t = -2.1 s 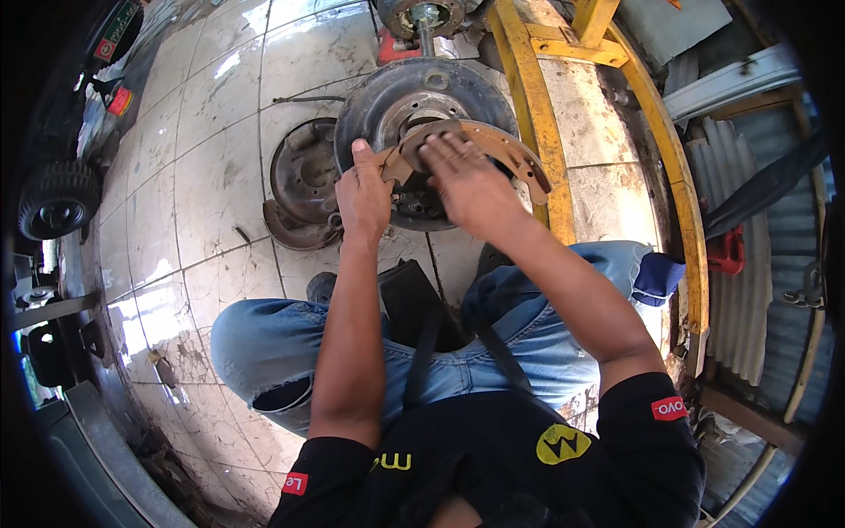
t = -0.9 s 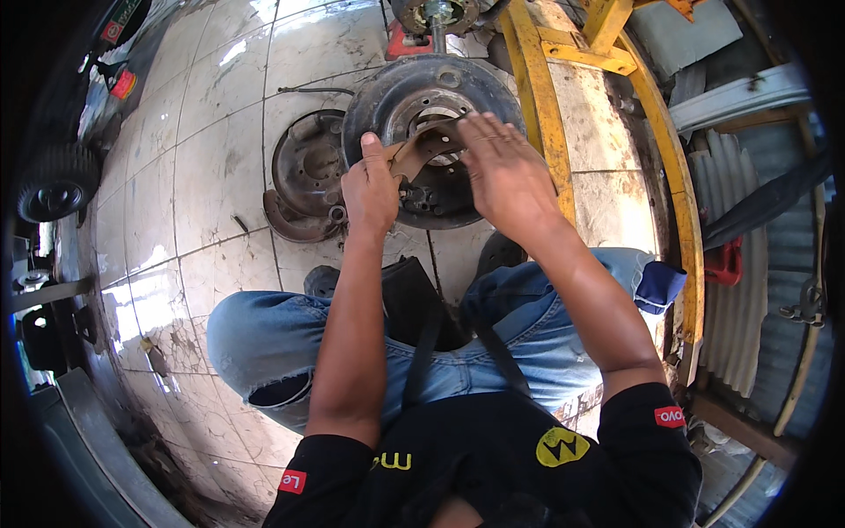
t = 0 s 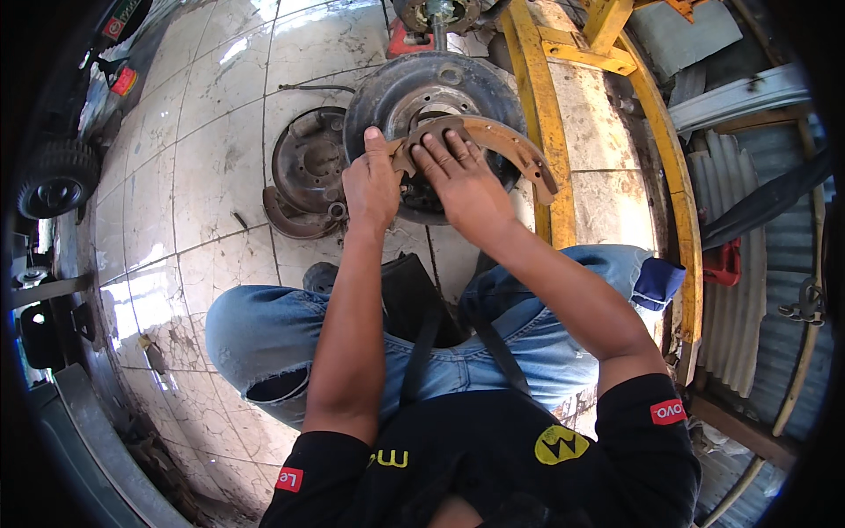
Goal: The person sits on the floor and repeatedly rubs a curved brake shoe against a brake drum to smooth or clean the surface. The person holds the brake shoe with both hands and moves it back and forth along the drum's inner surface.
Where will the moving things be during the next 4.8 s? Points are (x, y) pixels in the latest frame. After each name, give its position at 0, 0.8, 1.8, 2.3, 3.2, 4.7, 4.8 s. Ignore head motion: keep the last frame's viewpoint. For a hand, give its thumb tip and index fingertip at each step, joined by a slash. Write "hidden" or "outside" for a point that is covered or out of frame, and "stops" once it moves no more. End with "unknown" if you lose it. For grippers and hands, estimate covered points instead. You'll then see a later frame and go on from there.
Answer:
piece of brown sandpaper: (430, 135) (436, 132) (415, 151) (414, 147) (427, 137) stops

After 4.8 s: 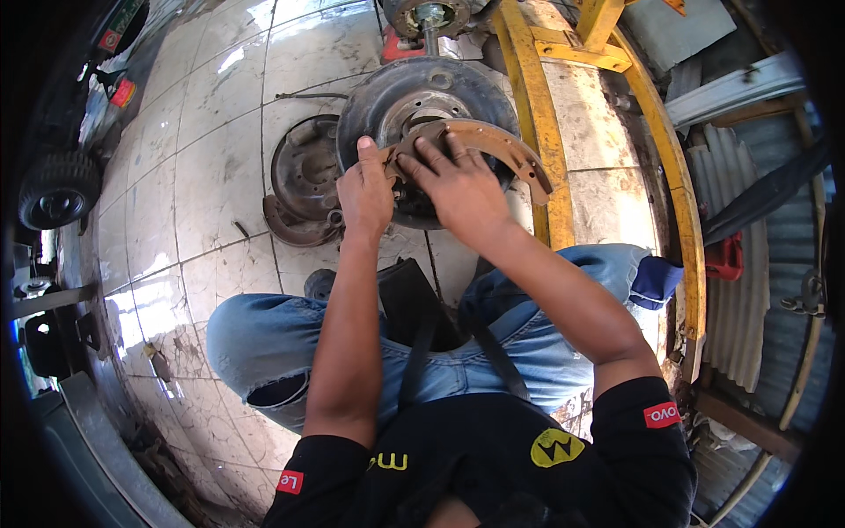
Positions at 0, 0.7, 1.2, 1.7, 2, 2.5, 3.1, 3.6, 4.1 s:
piece of brown sandpaper: (422, 140) (436, 139) (450, 134) (440, 144) (441, 140) (444, 140) (437, 143) (436, 149) (451, 136)
left hand: (361, 139)/(391, 158) (365, 138)/(393, 164) (360, 135)/(393, 154) (381, 133)/(407, 153) (376, 131)/(409, 152) (380, 131)/(411, 154) (376, 132)/(407, 157) (371, 133)/(400, 159) (359, 135)/(394, 154)
right hand: (434, 186)/(410, 156) (440, 184)/(420, 151) (445, 176)/(425, 139) (439, 187)/(415, 156) (452, 177)/(424, 144) (454, 180)/(422, 147) (455, 181)/(420, 150) (448, 186)/(420, 154) (449, 178)/(428, 147)

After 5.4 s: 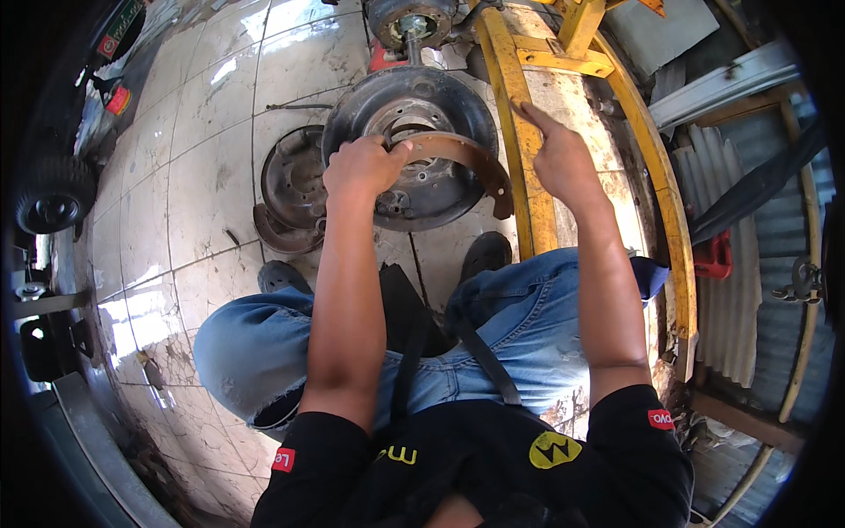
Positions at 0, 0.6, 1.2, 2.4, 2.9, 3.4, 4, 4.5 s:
rusty curved brake shoe: (456, 147) (467, 147) (382, 85) (347, 135) (346, 165) (352, 153) (378, 144) (247, 158)
piece of brown sandpaper: (520, 108) (519, 119) (437, 126) (447, 117) (436, 130) (435, 128) (390, 150) (416, 194)
dark round brake backing plate: (411, 145) (410, 141) (375, 154) (263, 197) stops
left hand: (411, 144)/(380, 146) (448, 153)/(416, 137) (344, 129)/(343, 146) (330, 172)/(327, 192) (336, 192)/(322, 207) (337, 189)/(342, 202) (335, 178)/(365, 189) (237, 218)/(276, 208)
right hand: (548, 151)/(525, 110) (546, 152)/(524, 109) (468, 164)/(441, 134) (482, 148)/(458, 115) (478, 156)/(448, 123) (470, 159)/(442, 123) (412, 183)/(379, 160) (419, 191)/(419, 189)

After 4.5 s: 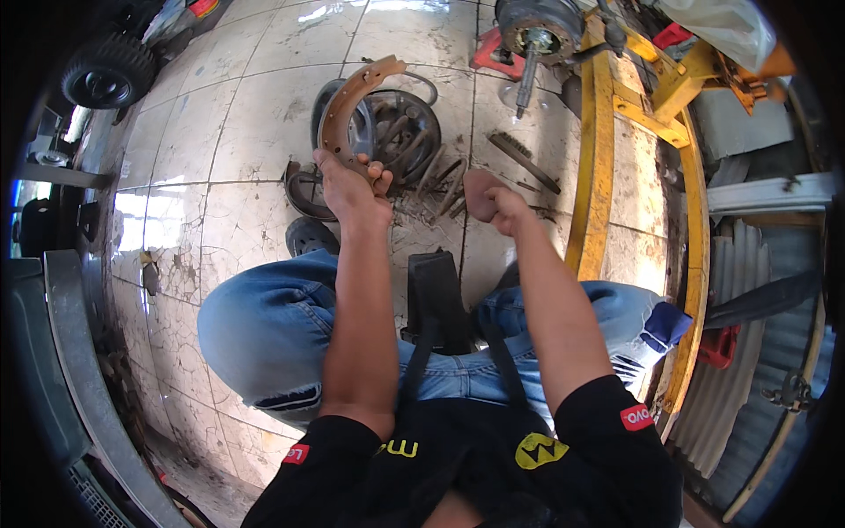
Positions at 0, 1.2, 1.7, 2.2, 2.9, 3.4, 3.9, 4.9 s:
rusty curved brake shoe: (345, 99) (294, 101) (296, 99) (284, 106) (342, 81) (350, 78) (485, 113) (517, 142)
piece of brown sandpaper: (479, 193) (524, 123) (420, 116) (450, 156) (486, 140) (485, 165) (583, 151) (528, 157)
rusty coil spring: (430, 177) (473, 134) (446, 119) (447, 123) (494, 181) (488, 172) (511, 163) (511, 163)
left hand: (312, 154)/(356, 158) (275, 151)/(311, 141) (279, 147)/(314, 136) (269, 150)/(305, 137) (319, 127)/(356, 125) (324, 122)/(360, 121) (439, 133)/(461, 149) (481, 156)/(483, 170)
right hand: (485, 192)/(483, 190) (524, 114)/(511, 108) (436, 112)/(428, 106) (459, 151)/(450, 149) (485, 150)/(478, 145) (487, 171)/(472, 168) (589, 158)/(573, 141) (524, 190)/(509, 153)

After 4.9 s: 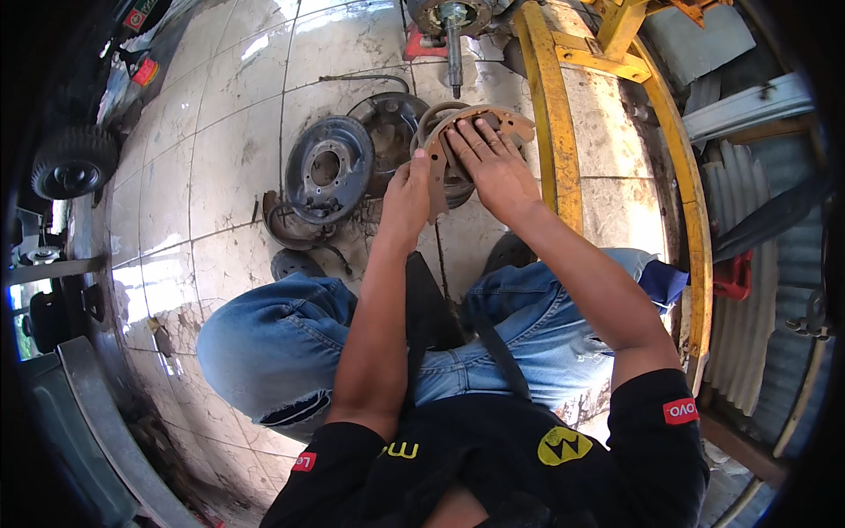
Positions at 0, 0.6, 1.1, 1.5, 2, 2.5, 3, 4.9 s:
rusty curved brake shoe: (452, 123) (448, 124) (446, 123) (440, 124) (443, 127) (438, 135) (438, 126) (442, 129)
piece of brown sandpaper: (469, 135) (473, 136) (447, 165) (470, 135) (454, 151) (488, 130) (476, 128) (463, 143)
right hand: (474, 168)/(447, 136) (479, 172)/(451, 140) (476, 183)/(442, 154) (482, 172)/(452, 132) (443, 186)/(439, 156) (477, 138)/(481, 114) (481, 168)/(455, 128) (466, 177)/(447, 146)

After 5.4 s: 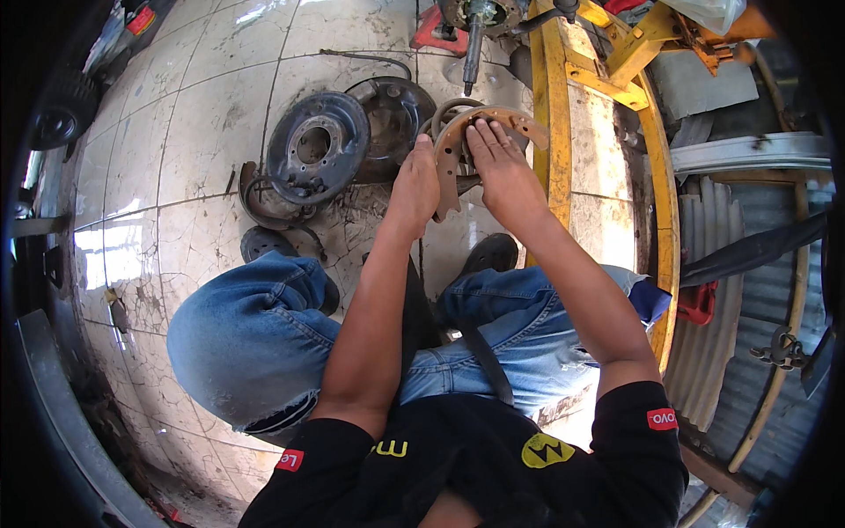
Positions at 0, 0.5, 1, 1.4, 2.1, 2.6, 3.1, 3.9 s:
piece of brown sandpaper: (488, 136) (507, 136) (463, 153) (474, 147) (474, 145) (504, 111) (487, 136) (478, 137)
right hand: (492, 175)/(467, 133) (496, 179)/(466, 136) (481, 193)/(448, 153) (481, 180)/(459, 144) (482, 178)/(463, 139) (520, 150)/(513, 106) (498, 167)/(476, 130) (483, 168)/(469, 133)

